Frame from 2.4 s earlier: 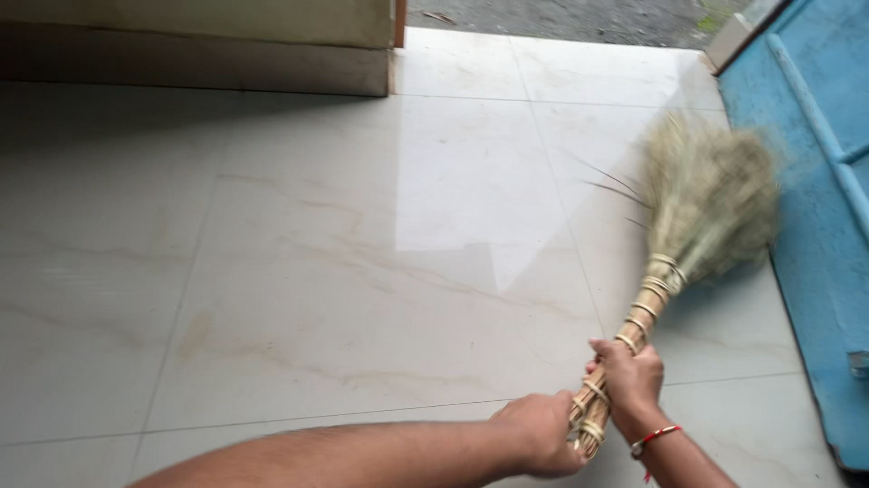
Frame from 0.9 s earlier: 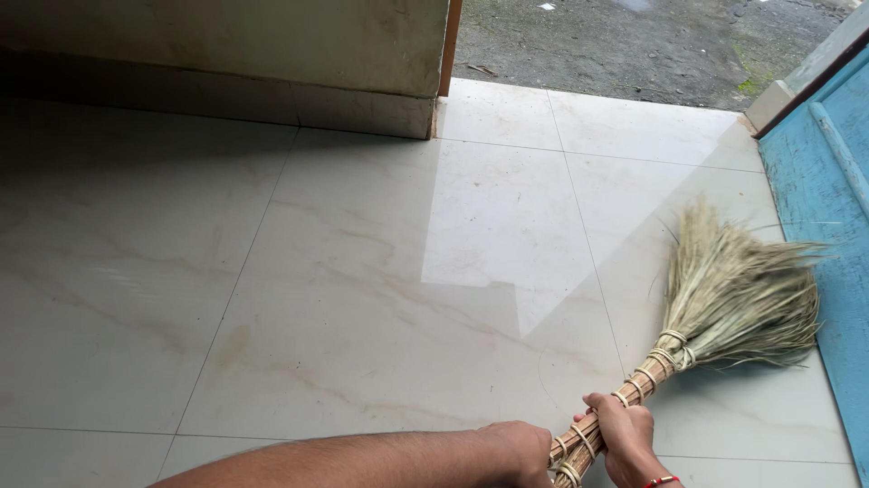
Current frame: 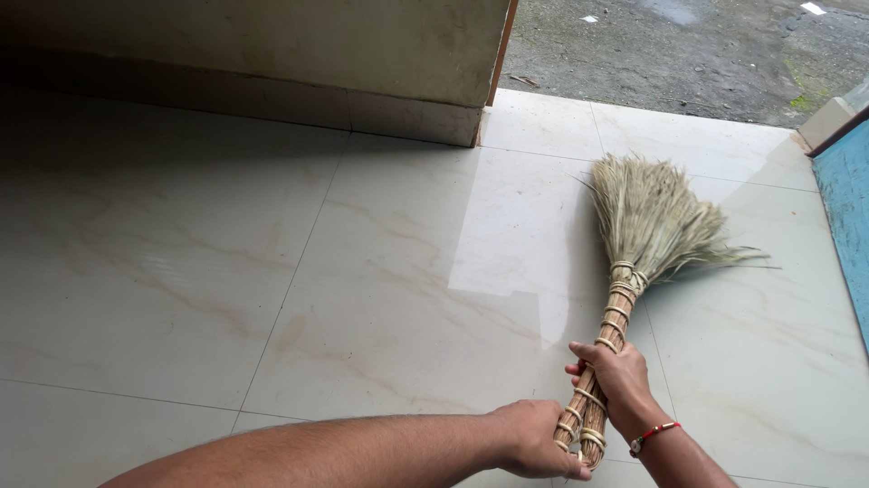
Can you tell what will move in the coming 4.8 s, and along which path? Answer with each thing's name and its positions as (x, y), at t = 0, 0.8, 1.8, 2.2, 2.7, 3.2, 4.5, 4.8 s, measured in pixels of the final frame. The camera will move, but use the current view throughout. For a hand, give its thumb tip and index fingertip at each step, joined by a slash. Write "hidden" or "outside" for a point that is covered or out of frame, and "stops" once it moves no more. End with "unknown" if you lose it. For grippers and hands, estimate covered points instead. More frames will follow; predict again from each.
straw hand broom: (627, 278) (563, 280) (553, 263) (612, 257) (564, 206) (555, 249) (558, 237) (579, 228)
left hand: (583, 477)/(556, 434) (565, 471)/(555, 423) (565, 377)/(556, 359) (564, 377)/(558, 356) (585, 328)/(550, 279) (540, 422)/(537, 380) (575, 347)/(550, 318) (580, 347)/(558, 320)
right hand: (573, 348)/(590, 352) (606, 354)/(629, 372) (594, 338)/(622, 360) (637, 321)/(663, 351) (563, 232)/(577, 252) (546, 310)/(547, 317) (572, 277)/(586, 308) (591, 268)/(603, 298)

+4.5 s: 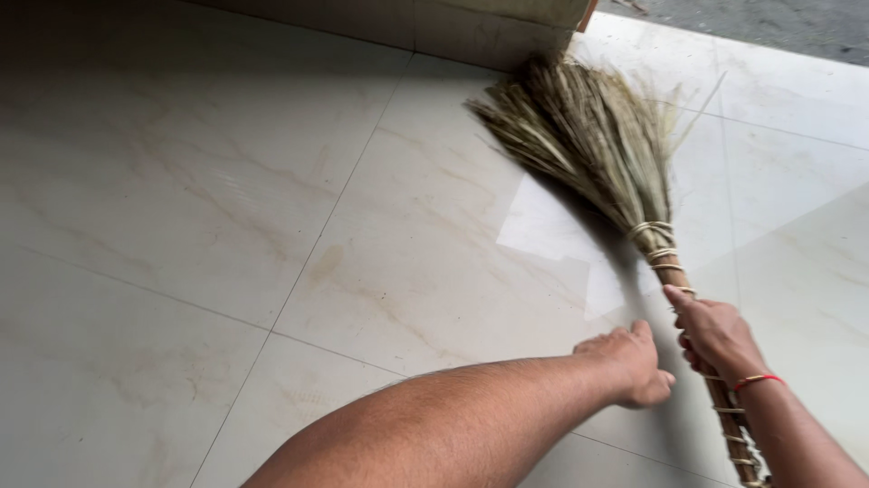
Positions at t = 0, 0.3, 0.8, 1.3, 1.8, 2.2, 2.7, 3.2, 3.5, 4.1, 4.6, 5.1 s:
straw hand broom: (652, 237) (680, 229) (634, 180) (613, 207) (818, 225) (782, 365) (686, 231) (756, 240) (803, 371) (750, 271) (815, 294) outside
left hand: (668, 383)/(633, 338) (673, 383)/(640, 340) (674, 358)/(618, 375) (677, 415)/(652, 398) (606, 371)/(598, 319) (579, 414)/(581, 388) (591, 374)/(557, 324) (608, 390)/(580, 330) (589, 377)/(596, 352) (614, 379)/(600, 337) (794, 451)/(720, 417) outside/(845, 484)
right hand: (665, 289)/(676, 329) (691, 281)/(701, 319) (631, 224)/(631, 261) (609, 245)/(610, 276) (709, 237)/(699, 266) (680, 347)/(672, 361) (619, 267)/(623, 277) (657, 268)/(664, 279) (700, 345)/(694, 350) (670, 284)/(672, 298) outside outside

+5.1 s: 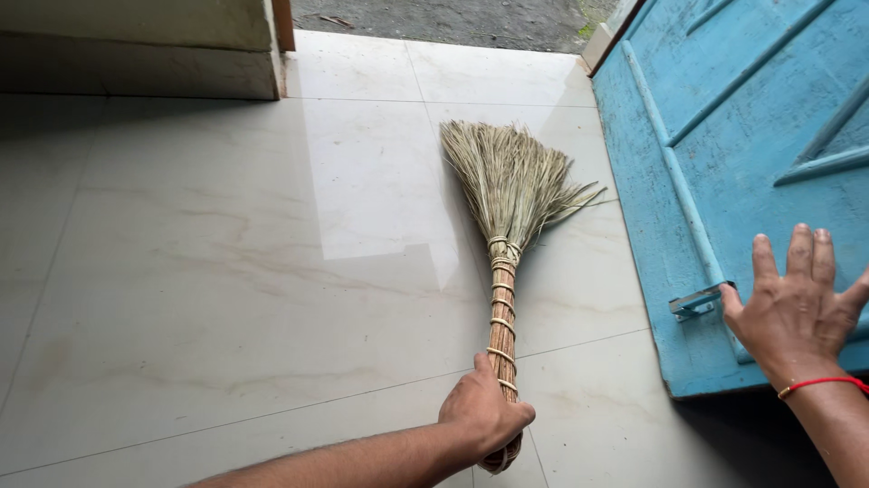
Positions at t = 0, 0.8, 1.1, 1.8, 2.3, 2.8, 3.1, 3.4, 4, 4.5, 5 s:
straw hand broom: (504, 253) (574, 287) (581, 295) (626, 327) (629, 345) (622, 352) (627, 367) (617, 364) (615, 372) outside outside
light blue wooden door: (747, 169) (798, 206) (815, 211) (817, 224) (819, 239) stops
left hand: (523, 415)/(486, 375) (499, 419)/(492, 387) (485, 414)/(479, 391) (523, 437)/(518, 410) (515, 441)/(519, 423) (490, 406)/(504, 380) (458, 345)/(480, 335) (453, 331)/(477, 327) (439, 368)/(467, 353) (508, 426)/(535, 426) outside
right hand: (711, 281)/(752, 239) (822, 361)/(840, 313) outside unknown

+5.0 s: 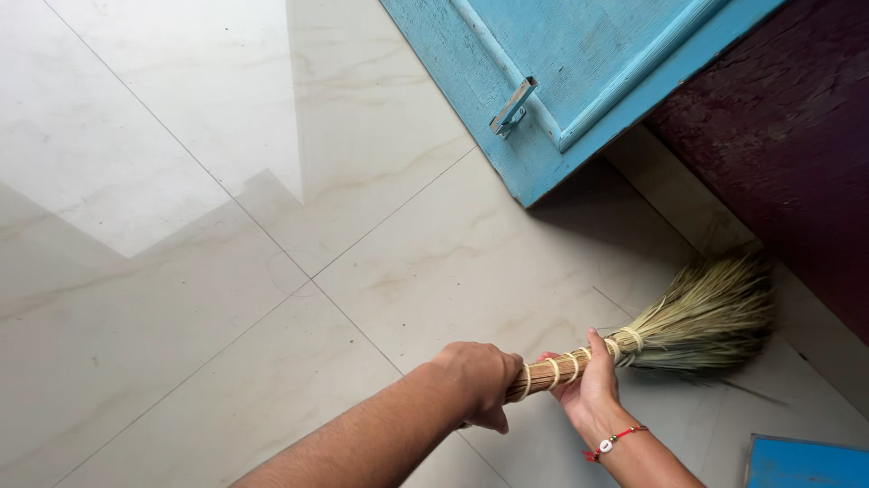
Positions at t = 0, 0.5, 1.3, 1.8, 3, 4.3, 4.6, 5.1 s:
straw hand broom: (627, 346) (610, 311) (749, 445) (678, 387) (661, 368) (675, 406) (658, 379) (639, 365)
left hand: (491, 424)/(497, 387) (508, 390)/(501, 364) outside outside outside outside/(537, 471) (559, 453)/(537, 422) (525, 417)/(515, 394)
right hand: (598, 331)/(578, 348) (562, 307)/(563, 314) (687, 466)/(692, 476) (663, 459)/(667, 449) (642, 439)/(647, 428) (640, 401)/(640, 453) (622, 372)/(615, 418) (593, 355)/(587, 361)

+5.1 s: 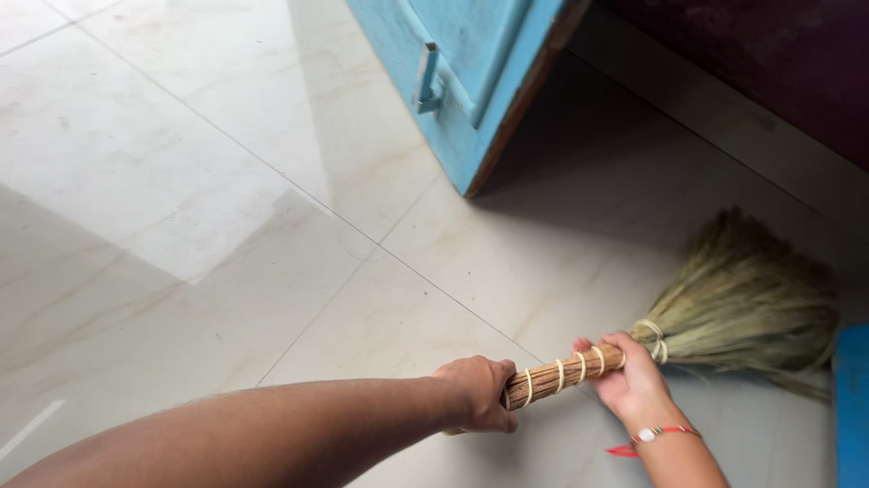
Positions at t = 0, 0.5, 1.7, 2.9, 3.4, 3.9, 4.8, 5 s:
straw hand broom: (649, 343) (591, 360) outside outside (469, 467) outside (428, 471) outside
left hand: (505, 425)/(498, 396) outside/(436, 455) outside outside outside outside outside outside
right hand: (602, 333)/(597, 339) (590, 359)/(555, 368) outside outside (488, 475)/outside outside outside outside

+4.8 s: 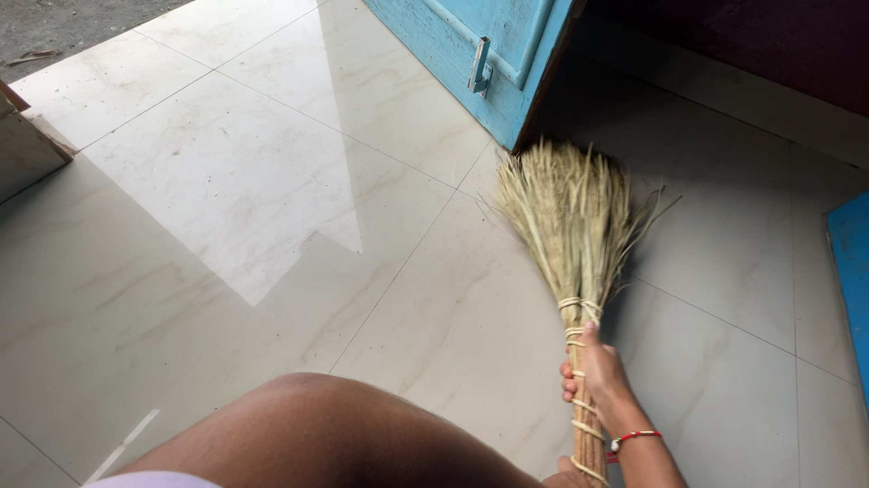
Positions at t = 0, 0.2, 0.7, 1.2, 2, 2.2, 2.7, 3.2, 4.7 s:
straw hand broom: (580, 309) (658, 321) (715, 373) (602, 303) (707, 407) (718, 385) (663, 305) (495, 296) (748, 412)
left hand: outside/(581, 481) outside/(599, 485) outside (623, 418)/(581, 380) (596, 425)/(616, 388) (601, 397)/(624, 362) (629, 395)/(608, 355) (500, 403)/(471, 356) (619, 398)/(642, 387)
right hand: (588, 323)/(567, 353) (676, 343)/(635, 356) (714, 376)/(676, 388) (616, 317)/(586, 341) (695, 419)/(650, 396) (702, 384)/(663, 369) (666, 312)/(631, 325) (503, 301)/(484, 332) (717, 406)/(695, 391)

